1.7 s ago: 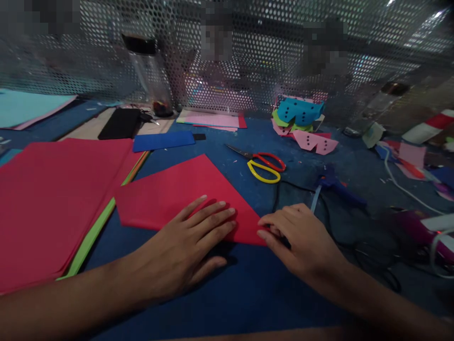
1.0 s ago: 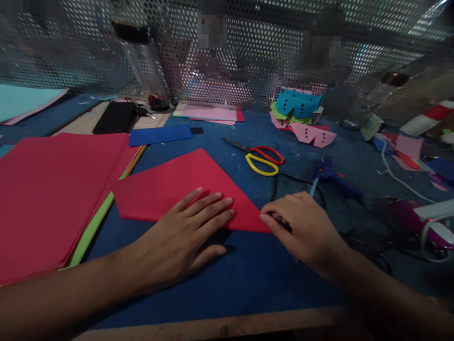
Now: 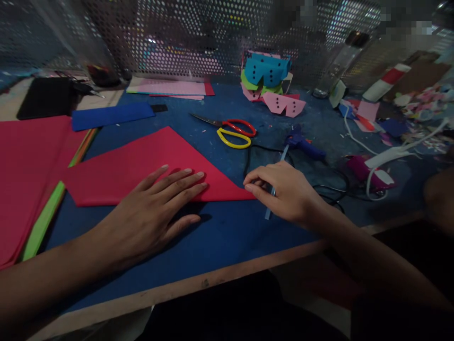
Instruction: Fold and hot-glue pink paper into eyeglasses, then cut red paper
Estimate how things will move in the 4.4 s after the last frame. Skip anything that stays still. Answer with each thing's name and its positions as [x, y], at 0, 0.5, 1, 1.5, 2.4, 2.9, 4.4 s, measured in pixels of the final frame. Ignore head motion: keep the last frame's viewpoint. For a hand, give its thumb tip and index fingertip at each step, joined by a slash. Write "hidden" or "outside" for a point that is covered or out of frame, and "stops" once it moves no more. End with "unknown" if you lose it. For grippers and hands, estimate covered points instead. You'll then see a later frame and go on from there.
right hand: [249, 186]/[247, 186] [250, 193]/[247, 193] [249, 194]/[247, 197] [250, 197]/[247, 199] stops

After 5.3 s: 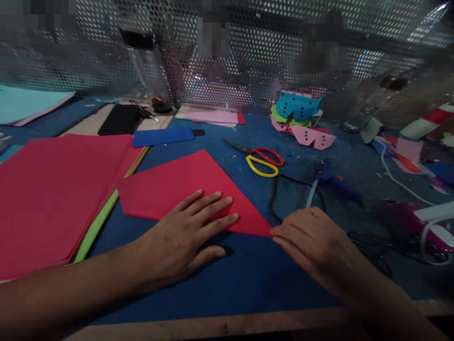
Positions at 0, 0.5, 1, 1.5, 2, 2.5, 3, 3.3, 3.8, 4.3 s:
left hand: [222, 250]/[240, 218] [222, 258]/[238, 218] [222, 258]/[237, 219] [219, 232]/[237, 219] [219, 225]/[237, 210] [216, 226]/[238, 207] [211, 226]/[237, 207] [209, 225]/[236, 208] [205, 223]/[229, 203] [198, 221]/[217, 193]
right hand: [279, 239]/[273, 241] [278, 238]/[272, 240] [240, 249]/[229, 234] [233, 248]/[225, 236] [231, 252]/[225, 237] [235, 253]/[229, 238] [239, 252]/[233, 238] [241, 252]/[233, 238] [245, 250]/[237, 239] [246, 250]/[239, 239]

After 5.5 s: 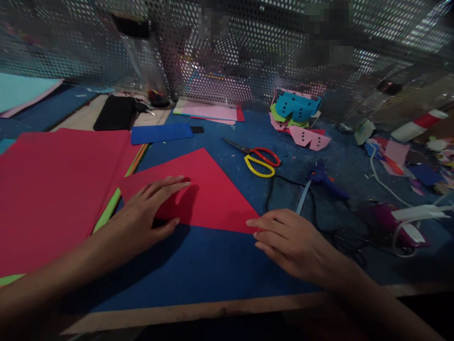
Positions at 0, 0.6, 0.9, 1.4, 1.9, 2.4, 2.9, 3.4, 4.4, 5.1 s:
folded red paper sheet: [195, 192] [196, 193] [197, 194] [196, 194] [198, 195] [195, 195] [197, 194] [195, 194] [194, 189] [218, 160]
left hand: [177, 214]/[192, 182] [162, 210]/[173, 181] [156, 211]/[169, 181] [147, 208]/[167, 183] [139, 210]/[166, 185] [134, 210]/[164, 185] [143, 196]/[163, 179] [157, 196]/[152, 167] [153, 190]/[148, 164] [159, 152]/[163, 150]
right hand: [262, 245]/[255, 241] [271, 245]/[264, 243] [273, 245]/[265, 243] [274, 245]/[269, 244] [276, 242]/[273, 245] [278, 247]/[278, 248] [279, 243]/[277, 240] [274, 239]/[268, 238] [227, 181]/[227, 160] [248, 148]/[249, 151]

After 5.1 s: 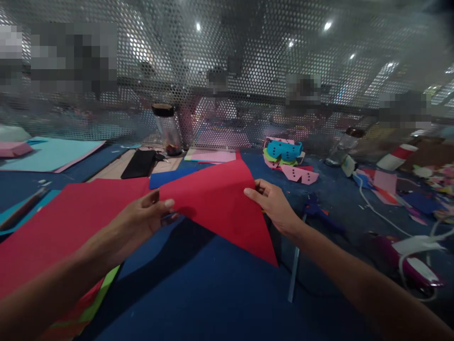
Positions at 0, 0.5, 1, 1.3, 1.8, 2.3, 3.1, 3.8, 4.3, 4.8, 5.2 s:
folded red paper sheet: [221, 201] [225, 195] [208, 140] [211, 219] [219, 222] [212, 217] stops
left hand: [176, 198]/[178, 195] [185, 195]/[179, 193] [166, 159]/[168, 151] [172, 227]/[178, 217] [175, 238]/[184, 235] [175, 228]/[174, 224] unknown
right hand: [245, 190]/[246, 192] [253, 180]/[253, 186] [274, 162]/[269, 162] [251, 217]/[241, 213] [247, 236]/[238, 232] [242, 225]/[247, 231] [241, 222]/[249, 225] stops

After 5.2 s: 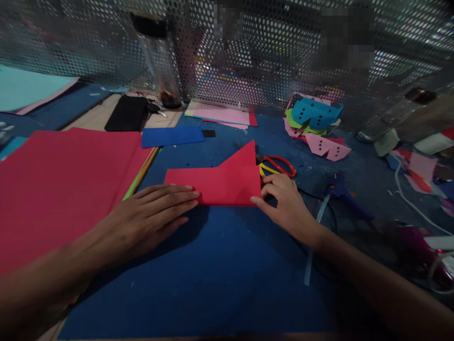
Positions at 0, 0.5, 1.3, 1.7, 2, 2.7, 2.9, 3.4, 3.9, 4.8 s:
scissors with red and yellow handles: [269, 165] [269, 165] [269, 165] [269, 165] [268, 165] [268, 166] [269, 166] [278, 162] stops
left hand: [182, 217]/[204, 201] [183, 219]/[203, 201] [185, 221]/[204, 202] [186, 221]/[204, 204] [187, 222]/[208, 203] [186, 221]/[207, 205] [185, 221]/[207, 206] [188, 221]/[206, 206] [188, 220]/[207, 206] [195, 226]/[212, 203]
right hand: [253, 198]/[263, 202] [254, 199]/[263, 203] [254, 199]/[263, 202] [254, 197]/[261, 199] [270, 184]/[268, 184] [278, 176]/[276, 173] [282, 173]/[283, 172] [268, 187]/[262, 178] [260, 193]/[260, 179] [260, 199]/[258, 182]

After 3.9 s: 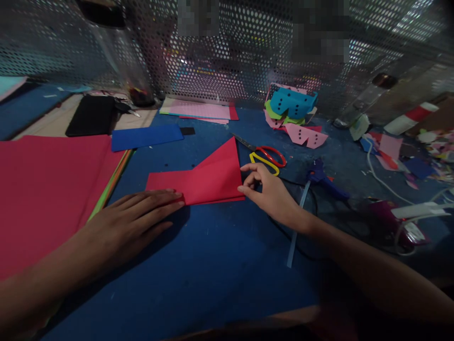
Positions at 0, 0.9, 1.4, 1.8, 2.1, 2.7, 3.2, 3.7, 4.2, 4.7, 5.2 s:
left hand: [168, 223]/[188, 206] [178, 227]/[195, 202] [190, 237]/[198, 206] [194, 236]/[206, 205] [195, 235]/[207, 205] [194, 232]/[206, 206] [194, 232]/[207, 206] [196, 233]/[208, 206] [194, 234]/[207, 205] [193, 228]/[206, 205] [206, 203]/[208, 203]
right hand: [242, 187]/[241, 173] [243, 193]/[239, 176] [243, 193]/[239, 177] [242, 193]/[239, 177] [244, 191]/[239, 176] [221, 222]/[209, 206] [219, 222]/[213, 206] [228, 215]/[222, 206] [239, 208]/[237, 208] [248, 194]/[251, 202] [237, 199]/[236, 198]

